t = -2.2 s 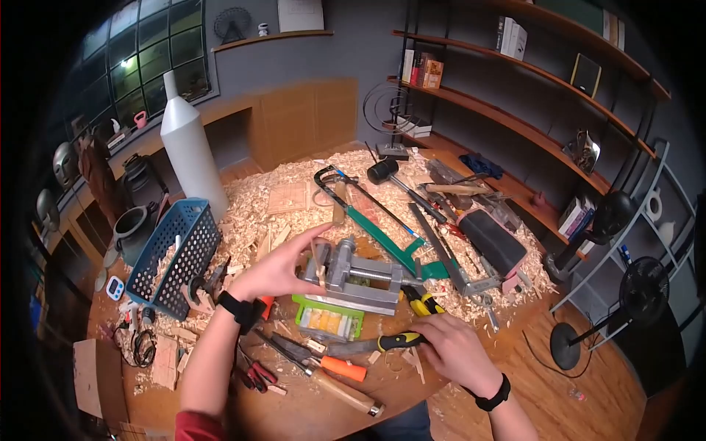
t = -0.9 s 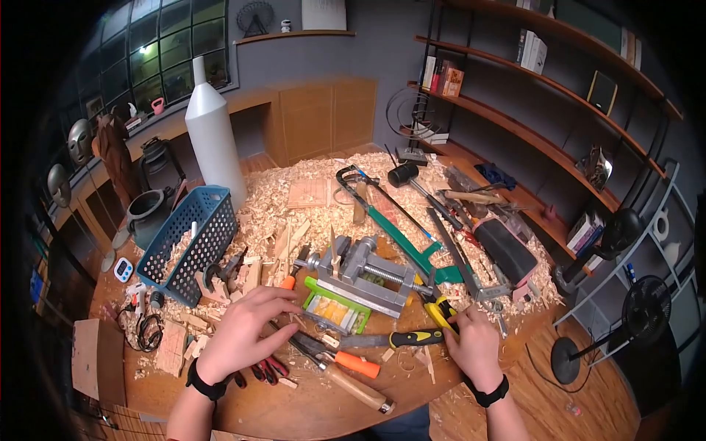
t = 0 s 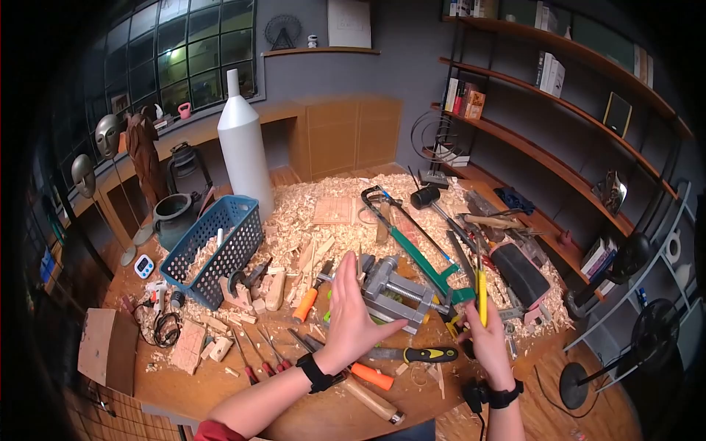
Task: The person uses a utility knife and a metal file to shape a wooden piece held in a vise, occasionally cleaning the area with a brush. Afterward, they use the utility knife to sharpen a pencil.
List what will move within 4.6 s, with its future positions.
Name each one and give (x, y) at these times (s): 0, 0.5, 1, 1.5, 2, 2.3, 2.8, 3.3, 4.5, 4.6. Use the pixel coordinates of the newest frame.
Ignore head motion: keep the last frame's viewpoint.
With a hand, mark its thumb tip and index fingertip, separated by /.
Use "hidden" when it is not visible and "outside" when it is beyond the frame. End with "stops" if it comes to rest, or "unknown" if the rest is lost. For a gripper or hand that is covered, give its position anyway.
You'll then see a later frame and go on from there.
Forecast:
yellow and black utility knife: (482, 293) (466, 288) (471, 306) (485, 296) (399, 287) (383, 283) (380, 291) stops
left hand: (401, 321)/(353, 254) (401, 325)/(349, 256) (400, 320)/(356, 245) (366, 273)/(364, 263) (361, 272)/(357, 266) (362, 270)/(357, 266) (364, 278)/(355, 278) unknown
right hand: (466, 307)/(464, 302) (454, 299)/(456, 293) (458, 316)/(459, 310) (472, 308)/(473, 308) (396, 308)/(405, 291) (381, 308)/(398, 273) (384, 320)/(390, 277) (385, 333)/(393, 279) stops

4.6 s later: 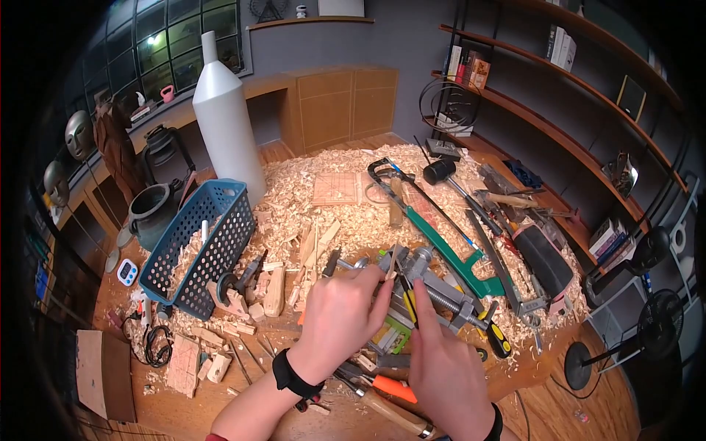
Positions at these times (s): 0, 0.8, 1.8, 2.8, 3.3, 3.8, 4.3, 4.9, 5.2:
right hand: (415, 351)/(426, 285) (415, 348)/(426, 287) (413, 350)/(425, 287) (414, 351)/(424, 286) (413, 353)/(425, 286) (403, 351)/(415, 293) (409, 351)/(417, 300) (407, 351)/(416, 292) (408, 352)/(415, 293)

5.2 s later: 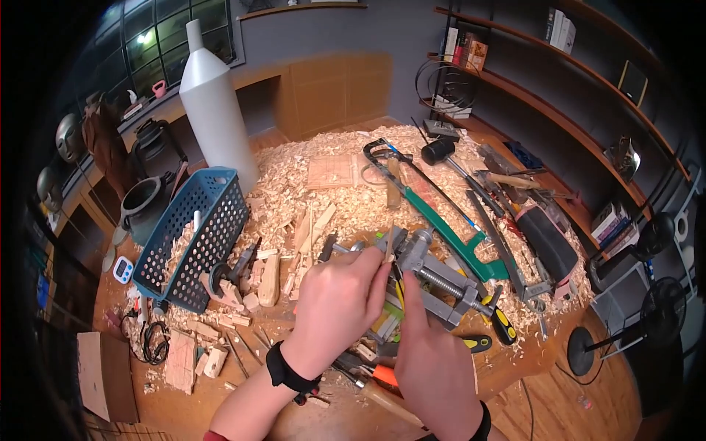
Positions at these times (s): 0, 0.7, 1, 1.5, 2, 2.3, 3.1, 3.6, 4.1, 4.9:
yellow and black utility knife: (399, 288) (403, 290) (402, 290) (402, 289) (402, 288) (401, 289) (397, 289) (443, 295) (420, 300) (490, 289)
left hand: (384, 267)/(373, 273) (385, 268)/(373, 274) (385, 267)/(373, 274) (383, 268)/(377, 267) (383, 269)/(376, 267) (384, 269)/(377, 267) (384, 268)/(374, 272) (388, 269)/(376, 269) (383, 273)/(374, 261) (384, 295)/(397, 210)
right hand: (409, 342)/(415, 278) (410, 346)/(422, 279) (406, 345)/(421, 279) (407, 344)/(419, 278) (406, 340)/(419, 275) (406, 341)/(420, 275) (398, 339)/(411, 275) (434, 346)/(461, 278) (419, 350)/(436, 286) (480, 318)/(490, 287)

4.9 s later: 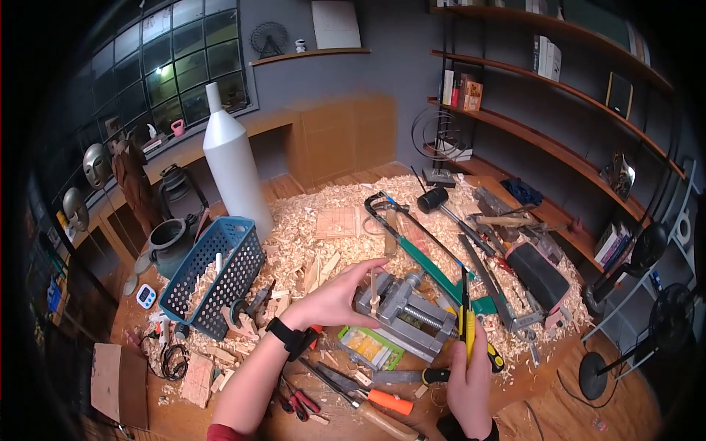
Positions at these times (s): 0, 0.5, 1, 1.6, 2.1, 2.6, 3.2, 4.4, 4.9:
yellow and black utility knife: (467, 321) (446, 280) (409, 334) (400, 336) (399, 336) (397, 338) (398, 337) (411, 336) (383, 339)
gray metal vise: (405, 314) (381, 297) (379, 302) (384, 297) (384, 297) (384, 297) (384, 297) (385, 296) (380, 306)
small carved wooden piece: (374, 295) (362, 297) (379, 302) (378, 303) (378, 305) (379, 305) (376, 305) (372, 308) (347, 323)
green and clear plastic case: (370, 347) (370, 346) (386, 351) (387, 347) (387, 347) (387, 347) (387, 347) (387, 347) (366, 360)
left hand: (376, 328)/(385, 258) (369, 321)/(339, 267) (366, 335)/(340, 298) (375, 322)/(369, 310) (373, 324)/(368, 310) (373, 324)/(370, 307) (372, 319)/(372, 308) (370, 334)/(353, 283) (350, 345)/(346, 278)
right hand: (458, 346)/(468, 319) (446, 305)/(450, 278) (413, 368)/(423, 319) (411, 373)/(412, 325) (410, 372)/(411, 324) (403, 374)/(408, 324) (410, 377)/(413, 323) (416, 371)/(423, 323) (401, 373)/(392, 325)

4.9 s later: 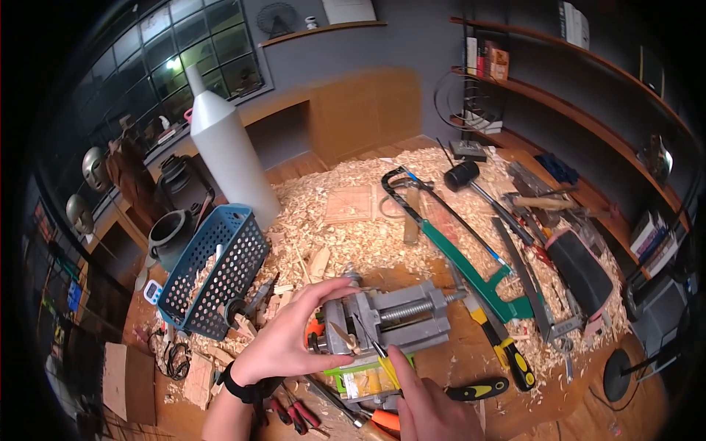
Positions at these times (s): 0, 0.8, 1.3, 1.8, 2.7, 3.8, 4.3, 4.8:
yellow and black utility knife: (387, 366) (382, 361) (381, 358) (383, 358) (372, 350) (375, 351) stops
left hand: (351, 363)/(346, 281) (342, 352)/(337, 346) stops
right hand: (407, 407)/(399, 350) (406, 397)/(384, 340) (418, 387)/(387, 340) (417, 390)/(385, 341) (424, 390)/(385, 343) stops

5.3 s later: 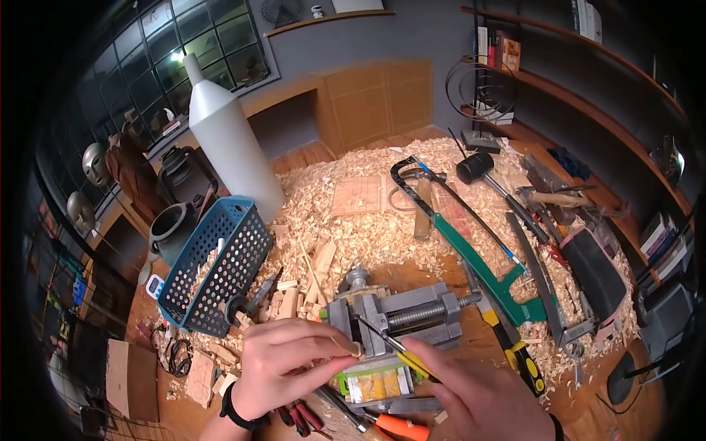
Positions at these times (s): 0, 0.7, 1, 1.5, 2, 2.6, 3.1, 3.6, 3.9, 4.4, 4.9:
yellow and black utility knife: (410, 361) (381, 354) (379, 352) (374, 352) (380, 356) (438, 373) (490, 319) (470, 287) (481, 314) (467, 388) (459, 396)
gray metal vise: (394, 321) (394, 321) (394, 321) (394, 321) (394, 321) (394, 321) (394, 321) (391, 324) (389, 317) (388, 342) (391, 348)
small carved wooden piece: (347, 346) (337, 349) (338, 348) (339, 348) (339, 347) (355, 348) (361, 341) (362, 339) (343, 323) (331, 305) (343, 287)
green and clear plastic case: (375, 383) (375, 383) (375, 383) (375, 383) (375, 383) (375, 383) (375, 383) (375, 383) (345, 374) (322, 404) (322, 404)
left hand: (349, 360)/(347, 351) (351, 364)/(341, 355) (346, 361)/(349, 350) (345, 360)/(348, 351) (345, 360)/(347, 352) (353, 361)/(351, 338) (365, 359)/(350, 343) (356, 365)/(325, 297) (338, 339)/(320, 274) (377, 398)/(317, 297) (369, 414)/(330, 284)
right hand: (441, 393)/(411, 342) (425, 413)/(408, 351) (422, 414)/(400, 350) (419, 413)/(396, 351) (425, 412)/(399, 358) (459, 406)/(440, 358) (494, 347)/(494, 314) (480, 312)/(480, 288) (487, 338)/(490, 311) (473, 416)/(478, 386) (458, 424)/(461, 397)

